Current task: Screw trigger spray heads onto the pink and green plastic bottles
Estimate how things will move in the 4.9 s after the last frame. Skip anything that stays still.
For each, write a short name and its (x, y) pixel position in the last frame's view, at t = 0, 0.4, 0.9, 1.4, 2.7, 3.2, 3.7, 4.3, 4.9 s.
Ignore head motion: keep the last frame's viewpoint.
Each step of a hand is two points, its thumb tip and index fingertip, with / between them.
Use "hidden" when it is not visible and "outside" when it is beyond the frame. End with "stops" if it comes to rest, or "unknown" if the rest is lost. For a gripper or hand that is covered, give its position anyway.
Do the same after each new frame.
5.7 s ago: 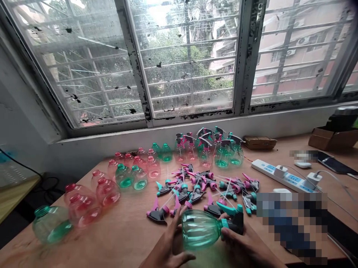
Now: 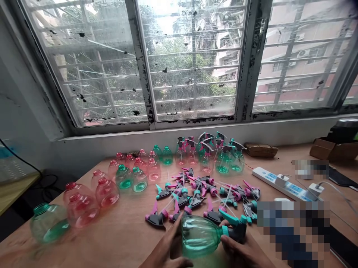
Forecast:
left hand: (191, 267)/(185, 212) outside/(184, 211) (190, 265)/(183, 212) (192, 265)/(183, 212) (189, 266)/(180, 210) (188, 266)/(182, 211) outside/(183, 211) (189, 266)/(184, 212) (189, 258)/(184, 211)

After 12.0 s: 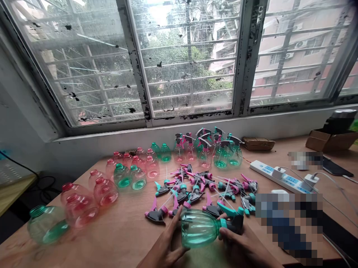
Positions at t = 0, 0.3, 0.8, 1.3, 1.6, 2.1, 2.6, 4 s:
left hand: (186, 250)/(181, 206) (188, 257)/(182, 207) stops

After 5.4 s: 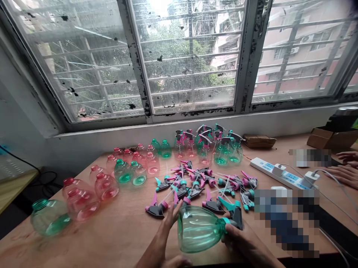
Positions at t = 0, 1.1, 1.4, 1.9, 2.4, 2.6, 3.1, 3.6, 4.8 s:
green plastic bottle: (199, 229) (219, 228) (228, 220) (177, 206) (186, 211) (185, 214) (184, 212) (176, 223) (193, 156)
teal and black spray head: (234, 214) (241, 220) (261, 204) (221, 196) (235, 216) (235, 220) (232, 233) (224, 236) (194, 140)
left hand: (189, 259)/(177, 207) (216, 251)/(213, 201) (224, 252)/(222, 198) (171, 220)/(168, 205) (183, 234)/(171, 211) (186, 240)/(168, 211) (181, 232)/(169, 207) (169, 224)/(160, 200) (197, 176)/(195, 172)
right hand: (226, 223)/(223, 221) (239, 215)/(233, 225) (253, 209)/(248, 222) (202, 209)/(209, 216) (219, 220)/(218, 240) (214, 224)/(213, 232) (211, 234)/(213, 231) (206, 231)/(211, 239) (193, 145)/(195, 144)

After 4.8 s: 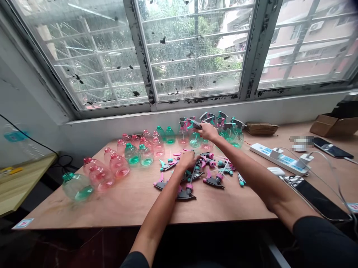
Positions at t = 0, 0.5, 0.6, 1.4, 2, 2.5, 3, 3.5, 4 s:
pink plastic bottle: (158, 147) (158, 147) (158, 147) (158, 147) (158, 147) (163, 147) (200, 204) (191, 215) (183, 196)
pink and black spray head: (185, 195) (185, 195) (185, 195) (185, 195) (185, 195) (185, 195) (185, 195) (183, 195) (260, 162)
left hand: (198, 158)/(197, 154) (194, 160)/(194, 156) (188, 155)/(188, 151) (167, 144)/(164, 139) unknown

